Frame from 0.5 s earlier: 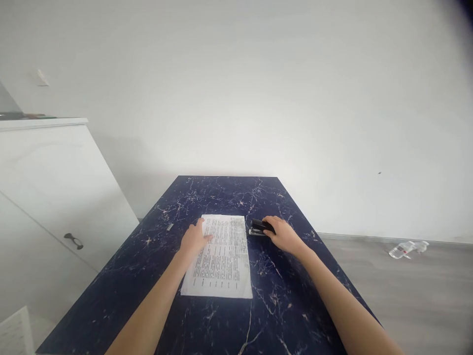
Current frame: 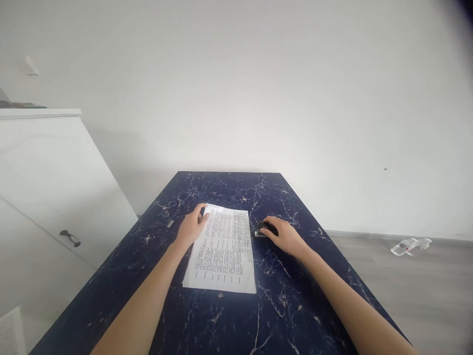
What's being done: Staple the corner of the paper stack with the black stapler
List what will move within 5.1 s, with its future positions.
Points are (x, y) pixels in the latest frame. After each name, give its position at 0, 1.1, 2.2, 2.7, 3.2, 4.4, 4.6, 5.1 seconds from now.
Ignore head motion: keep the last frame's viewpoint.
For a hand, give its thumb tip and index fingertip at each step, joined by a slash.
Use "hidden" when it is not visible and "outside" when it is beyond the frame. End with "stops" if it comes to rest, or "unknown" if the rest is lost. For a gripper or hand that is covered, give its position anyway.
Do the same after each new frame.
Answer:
stack of printed paper: (222, 248) (222, 247) (222, 235) (227, 235) (233, 240) (231, 248) (230, 248) (227, 251)
black stapler with orange button: (268, 230) (269, 230) (267, 235) (265, 237) (266, 238) (270, 239) (267, 241) (274, 233)
left hand: (204, 214)/(205, 209) (205, 219)/(206, 215) (202, 216)/(208, 212) (205, 215)/(209, 209) (209, 218)/(216, 213) (210, 218)/(217, 214) (209, 219)/(217, 215) (209, 228)/(214, 221)
right hand: (262, 228)/(262, 226) (263, 228)/(264, 226) (259, 229)/(266, 237) (258, 228)/(269, 240) (261, 225)/(271, 242) (254, 233)/(259, 243) (256, 229)/(262, 244) (272, 239)/(277, 237)

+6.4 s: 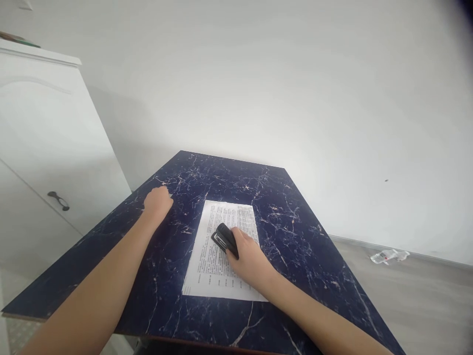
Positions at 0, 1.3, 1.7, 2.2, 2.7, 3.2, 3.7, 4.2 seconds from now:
stack of printed paper: (225, 248) (225, 248) (225, 248) (230, 247) (282, 258) (278, 258) (203, 233) (161, 234)
black stapler with orange button: (228, 241) (233, 246) (233, 246) (234, 246) (289, 256) (285, 256) (209, 229) (166, 230)
small silver staple strip: hidden (256, 209) (274, 201) (177, 182) stops
left hand: (168, 201)/(168, 197) (223, 204)/(227, 205) (209, 208)/(212, 208) (202, 202)/(208, 203) (204, 196)/(207, 198) (148, 182)/(146, 180) (97, 178)/(87, 182) (98, 182)/(89, 176)
right hand: (233, 250)/(231, 245) (258, 213)/(258, 213) (278, 200)/(278, 201) (223, 226)/(215, 214) (276, 232)/(266, 218) (255, 208)/(262, 196) (191, 193)/(205, 183) (151, 192)/(158, 181)

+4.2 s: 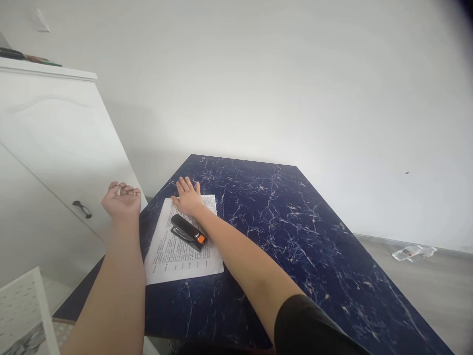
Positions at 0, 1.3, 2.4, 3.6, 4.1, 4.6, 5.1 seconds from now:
stack of printed paper: (185, 238) (252, 244) stops
black stapler with orange button: (188, 233) (255, 234) (255, 223) (253, 224) (252, 224) (259, 218) (264, 219)
left hand: (123, 189)/(114, 184) (241, 212)/(244, 212) (244, 239)/(247, 211) (246, 235)/(245, 213) (249, 220)/(247, 206) (229, 195)/(246, 205) (221, 199)/(222, 192)
right hand: (171, 196)/(176, 185) (268, 243)/(265, 236) (268, 226)/(261, 216) (277, 222)/(264, 214) (265, 231)/(260, 221) (275, 231)/(265, 225) (274, 225)/(274, 220)

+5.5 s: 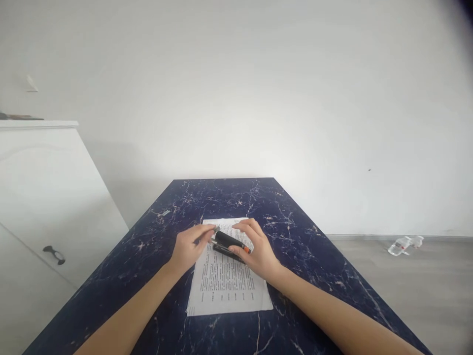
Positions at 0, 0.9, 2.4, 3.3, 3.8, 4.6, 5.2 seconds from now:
black stapler with orange button: (232, 247) (231, 246) (236, 241) (236, 239) (235, 240) (233, 243) (260, 225)
small silver staple strip: (166, 213) (166, 213) (202, 225) (213, 241) hidden hidden hidden
small silver staple strip: (199, 239) (273, 218) stops
left hand: (213, 235)/(215, 229) (161, 218)/(158, 212) (203, 230)/(205, 231) (216, 243)/(221, 239) (211, 246)/(223, 242) (222, 243)/(226, 231) (203, 239)/(199, 243)
right hand: (230, 249)/(232, 231) (278, 216)/(278, 217) (242, 249)/(237, 239) (242, 248)/(237, 239) (242, 248)/(238, 240) (234, 249)/(233, 239) (262, 232)/(260, 225)

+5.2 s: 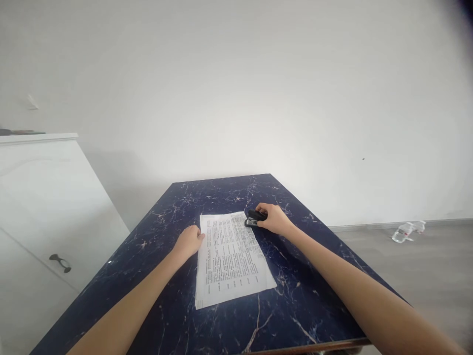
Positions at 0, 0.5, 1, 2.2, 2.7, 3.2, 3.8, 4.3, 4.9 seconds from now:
stack of printed paper: (230, 256) (212, 236) (213, 236) (214, 236) (215, 238) (218, 245) (269, 259) (271, 261) (184, 265)
black stapler with orange button: (258, 218) (256, 227) (251, 230) (248, 232) (244, 230) (241, 228) (274, 259) (283, 265) (193, 264)
left hand: (203, 234)/(200, 238) (189, 215)/(189, 216) (190, 216)/(189, 217) (192, 216)/(190, 217) (191, 217)/(190, 219) (197, 229)/(191, 214) (196, 215)/(192, 217) (168, 205)/(166, 217) (116, 217)/(113, 229)
right hand: (259, 222)/(257, 215) (256, 232)/(250, 228) (240, 228)/(242, 229) (236, 226)/(244, 237) (233, 231)/(238, 234) (236, 228)/(240, 226) (272, 267)/(271, 252) (241, 222)/(251, 208) (170, 226)/(189, 211)

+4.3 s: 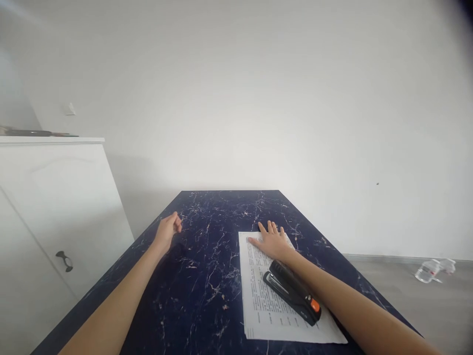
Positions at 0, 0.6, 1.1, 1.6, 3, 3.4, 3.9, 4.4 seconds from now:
stack of printed paper: (279, 285) (186, 279) (172, 287) (224, 287) (227, 282) stops
black stapler with orange button: (293, 292) (196, 279) (179, 287) (232, 293) (236, 245) (236, 245) (232, 239) (226, 244)
left hand: (178, 213)/(175, 224) (129, 220)/(124, 232) (119, 225)/(117, 234) (162, 217)/(151, 228) (217, 267)/(223, 236) (218, 266)/(223, 236) (214, 225)/(220, 231) (219, 236)/(221, 239)
right hand: (249, 238)/(259, 224) (178, 235)/(196, 221) (163, 255)/(170, 240) (210, 254)/(212, 239) (246, 242)/(236, 237) (248, 244)/(239, 235) (240, 245)/(231, 237) (235, 252)/(221, 250)

